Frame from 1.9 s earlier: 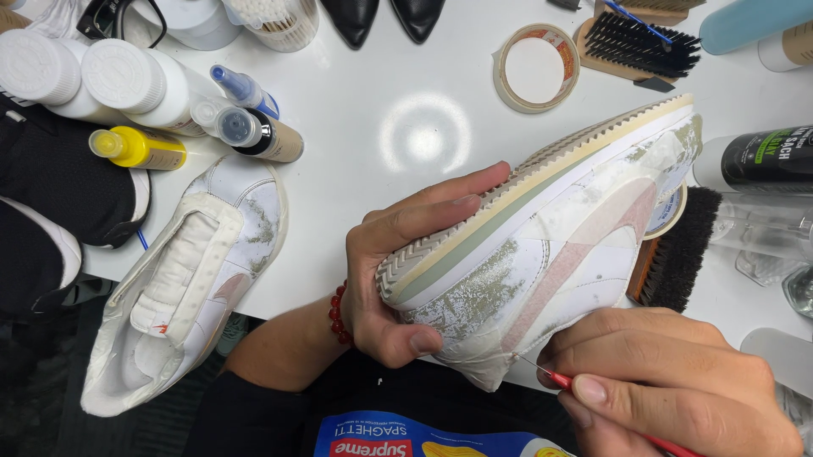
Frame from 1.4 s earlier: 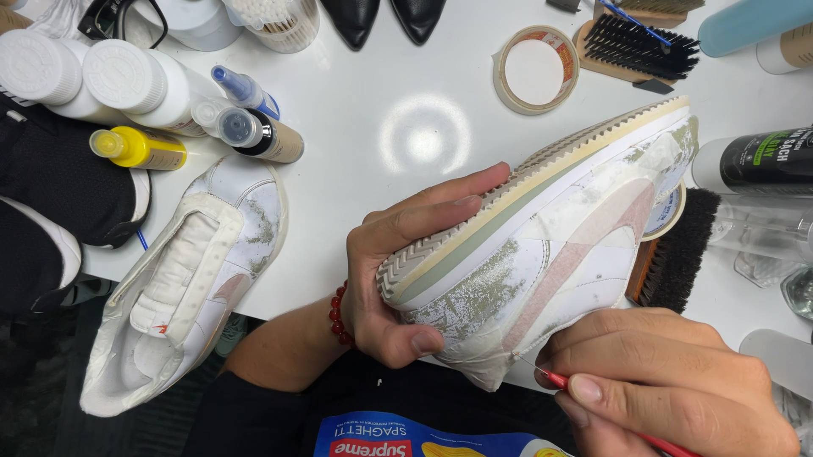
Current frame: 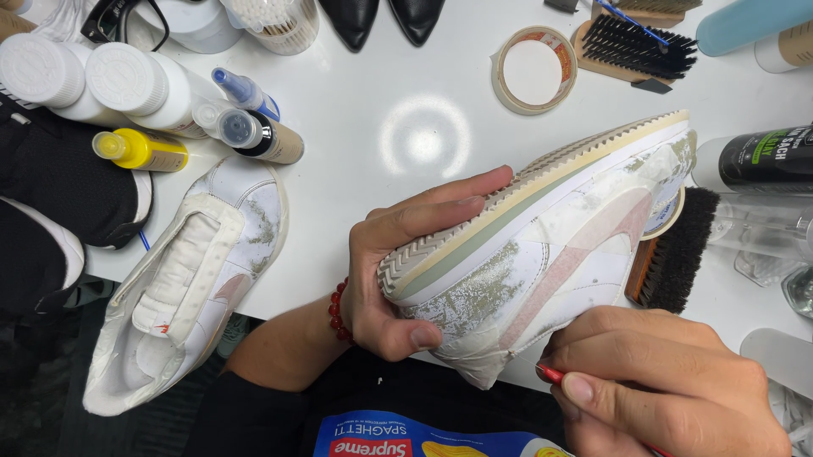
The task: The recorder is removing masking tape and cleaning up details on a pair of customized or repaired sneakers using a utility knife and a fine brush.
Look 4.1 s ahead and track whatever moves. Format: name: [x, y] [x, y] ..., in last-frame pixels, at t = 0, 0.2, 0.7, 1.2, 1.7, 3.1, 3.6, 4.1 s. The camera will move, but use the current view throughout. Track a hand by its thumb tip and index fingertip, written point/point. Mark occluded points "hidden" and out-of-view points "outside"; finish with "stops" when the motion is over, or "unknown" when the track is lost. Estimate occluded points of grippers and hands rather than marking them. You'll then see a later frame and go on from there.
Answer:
white sneaker with pink swoosh: [541, 249] [545, 250] [534, 166] [506, 166] [536, 165] [478, 266] [466, 269] [509, 292]
red utility knife: [600, 409] [602, 413] [761, 302] [641, 285] [678, 306] [704, 369] [705, 372] [684, 374]
wide crumpled piece of masking tape: [572, 279] [575, 281] [567, 197] [516, 215] [566, 227] [588, 272] [581, 274] hidden
left hand: [433, 332]/[483, 201] [434, 332]/[483, 200] [419, 322]/[422, 184] [454, 240]/[421, 69] [498, 270]/[446, 120] [477, 297]/[427, 221] [455, 302]/[427, 230] [462, 310]/[423, 275]
right hand: [552, 381]/[563, 366] [554, 384]/[569, 374] [686, 203]/[747, 184] [532, 258]/[594, 210] [569, 249]/[657, 237] [584, 303]/[674, 312] [581, 306]/[682, 319] [586, 305]/[668, 321]

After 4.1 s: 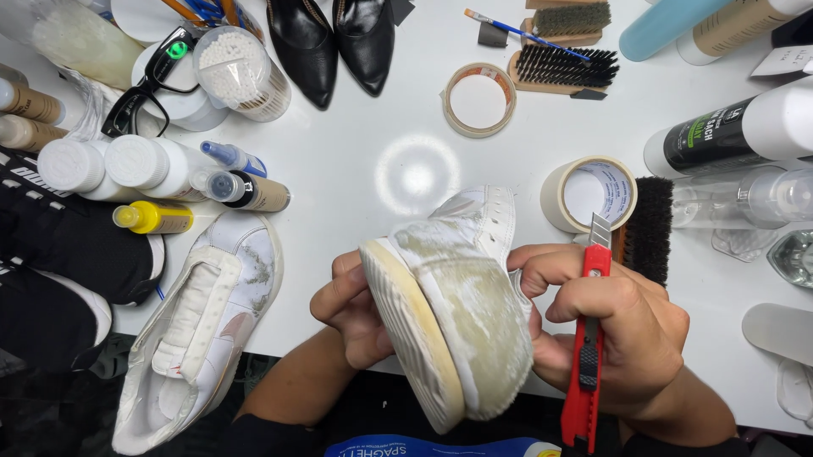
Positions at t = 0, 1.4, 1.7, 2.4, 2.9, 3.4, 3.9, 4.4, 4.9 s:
white sneaker with pink swoosh: [451, 298] [454, 176] [452, 182] [448, 185] [448, 182] [428, 187] [420, 182] [408, 186] [386, 179]
red utility knife: [588, 340] [582, 350] [522, 375] [607, 354] [538, 336] [484, 361] [473, 318] [459, 349] [448, 361]
wide crumpled piece of masking tape: hidden [477, 276] [438, 291] [475, 290] [451, 296] [417, 295] [420, 270] [409, 280] [395, 285]
left hand: [424, 323]/[371, 291] [462, 285]/[390, 190] [413, 273]/[388, 186] [430, 280]/[396, 198] [439, 298]/[402, 217] [395, 262]/[371, 189] [401, 255]/[370, 193] [373, 235]/[352, 175] [339, 219]/[328, 168]
right hand: [513, 300]/[562, 297] [489, 325]/[547, 318] [449, 326]/[486, 343] [531, 283]/[593, 280] [461, 295]/[511, 304] [429, 310]/[457, 337] [424, 278]/[450, 293] [420, 300]/[430, 311] [412, 312]/[421, 324]

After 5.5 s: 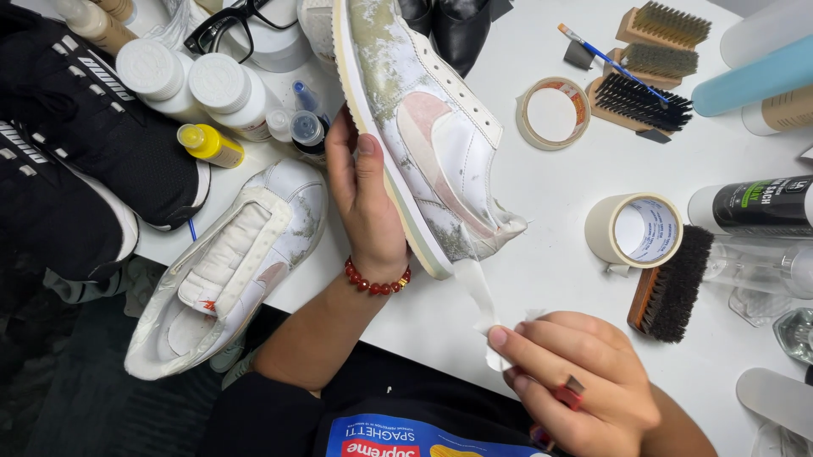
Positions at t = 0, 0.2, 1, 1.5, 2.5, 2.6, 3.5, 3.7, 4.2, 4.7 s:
white sneaker with pink swoosh: [426, 140] [418, 136] [452, 132] [448, 127] [457, 158] [454, 159] [444, 160] stops
red utility knife: [559, 406] [621, 427] [595, 205] [666, 229] [675, 380] [679, 385] [684, 396] [690, 397] [711, 405] [742, 415]
wide crumpled piece of masking tape: [489, 317] [523, 357] [571, 176] hidden hidden hidden hidden hidden hidden hidden
thin strip of masking tape: hidden hidden [498, 231] [530, 230] [607, 273] [608, 278] [618, 289] [620, 293] [629, 302] [644, 308]
left hand: [362, 140]/[361, 96] [358, 139]/[355, 97] [407, 155]/[378, 107] [440, 181]/[399, 115] [412, 195]/[425, 146] [410, 196]/[433, 150] [402, 202]/[432, 155] stops
right hand: [499, 354]/[533, 369] [541, 380]/[568, 389] [580, 187]/[607, 177] [659, 184]/[687, 200] [626, 289]/[641, 293] [619, 300]/[638, 303] [630, 302]/[659, 304] [631, 308]/[665, 312] [651, 321]/[680, 325] [671, 330]/[705, 331]

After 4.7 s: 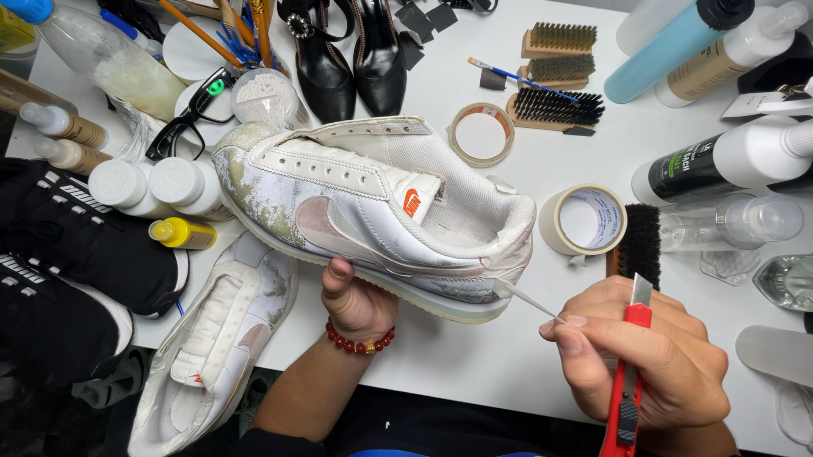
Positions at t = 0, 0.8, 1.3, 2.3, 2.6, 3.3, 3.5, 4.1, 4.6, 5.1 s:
white sneaker with pink swoosh: [377, 216] [382, 215] [393, 214] [397, 227] [399, 232] [398, 225] [400, 210] [437, 333] [453, 341] [447, 329]
red utility knife: [628, 378] [565, 332] [601, 360] [678, 385] [691, 385] [632, 309] [639, 306] [619, 245] [547, 235] [537, 218]
thin strip of masking tape: [531, 302] [569, 297] [585, 295] [627, 338] [633, 342] [582, 258] [567, 248] [544, 178] [451, 223] [442, 207]
left hand: [340, 261]/[369, 211] [382, 285]/[380, 248] [380, 283]/[387, 253] [347, 271]/[389, 219] [345, 267]/[409, 198] [347, 263]/[398, 189] [356, 252]/[383, 212] [433, 356]/[431, 316] [461, 237]/[458, 191] [428, 206]/[416, 201]
right hand: [561, 316]/[578, 310] [517, 272]/[565, 239] [563, 272]/[592, 270] [608, 333]/[627, 305] [615, 330]/[635, 309] [559, 246]/[578, 239] [568, 241]/[581, 237] [568, 183]/[543, 196] [482, 220]/[476, 210] [491, 192]/[477, 202]

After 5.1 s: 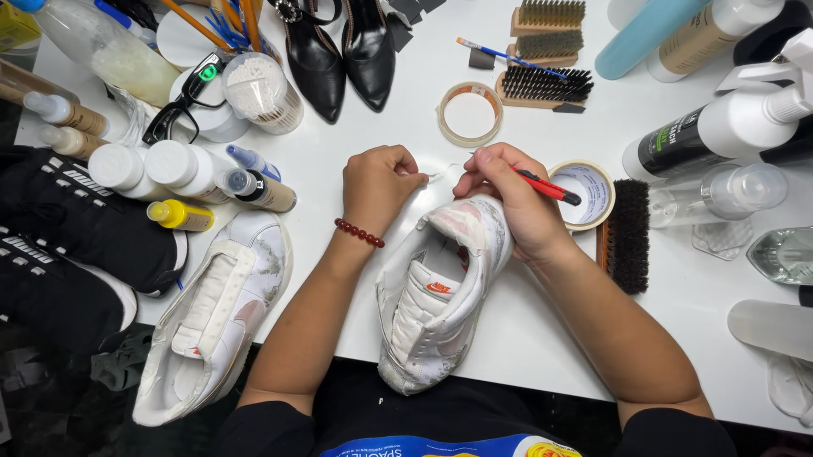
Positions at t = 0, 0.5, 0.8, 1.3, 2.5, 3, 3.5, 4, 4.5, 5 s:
white sneaker with pink swoosh: [442, 292] [437, 275] [437, 273] [433, 274] [430, 274] [429, 276] [430, 276] [427, 276] [435, 310] [415, 284]
red utility knife: [531, 180] [550, 171] [548, 172] [543, 176] [525, 186] [524, 190] [523, 189] [523, 192] [529, 219] [532, 276]
thin strip of masking tape: [438, 175] [424, 162] [422, 162] [416, 169] hidden [404, 165] [409, 152] stops
left hand: [424, 174]/[412, 170] [408, 173]/[406, 172] [412, 172]/[411, 165] [410, 168]/[414, 160] [410, 169]/[393, 159] [399, 150]/[398, 153] [401, 150]/[392, 145] [428, 213]/[411, 163] [460, 294]/[447, 219] [406, 292]/[393, 231]
right hand: [483, 155]/[471, 167] [503, 140]/[494, 148] [499, 145]/[494, 148] [502, 147]/[495, 150] [486, 157]/[482, 158] [485, 158]/[481, 160] [484, 158]/[480, 159] [482, 158]/[480, 160] [483, 181]/[479, 175] [473, 250]/[471, 237]

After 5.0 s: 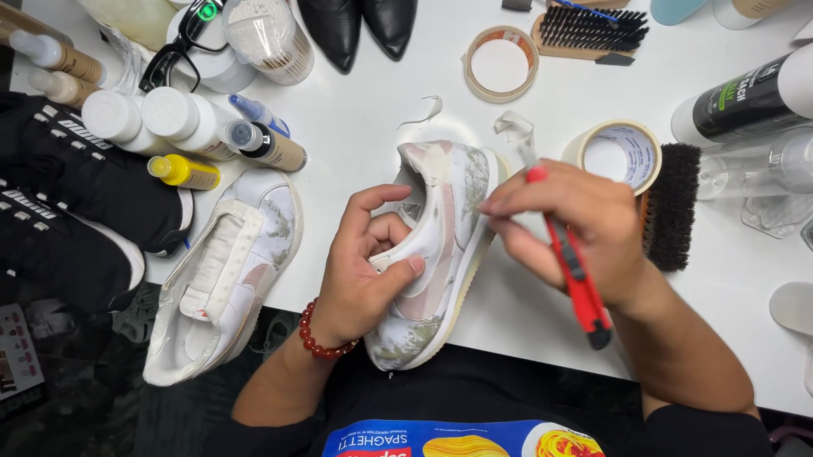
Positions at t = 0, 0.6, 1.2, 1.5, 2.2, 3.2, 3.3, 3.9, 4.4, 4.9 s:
white sneaker with pink swoosh: [432, 254] [431, 284] [427, 274] [428, 275] [426, 239] [423, 235] [422, 235] [389, 223] [401, 219] [397, 220]
red utility knife: [568, 254] [501, 317] [503, 308] [492, 319] [535, 309] [539, 360] [534, 367] [587, 276] [565, 326] [603, 237]
left hand: [422, 263]/[410, 195] [411, 276]/[402, 206] [406, 279]/[387, 210] [426, 291]/[401, 216] [431, 299]/[382, 245] [416, 309]/[348, 280] [407, 303]/[344, 272] [368, 266]/[311, 232] [413, 297]/[341, 286] [377, 239]/[326, 208]
right hand: [501, 222]/[501, 207] [467, 290]/[462, 276] [447, 276]/[464, 278] [458, 284]/[461, 284] [463, 276]/[506, 263] [467, 321]/[519, 322] [458, 330]/[508, 335] [529, 220]/[571, 232] [518, 272]/[535, 272] [518, 201]/[550, 196]

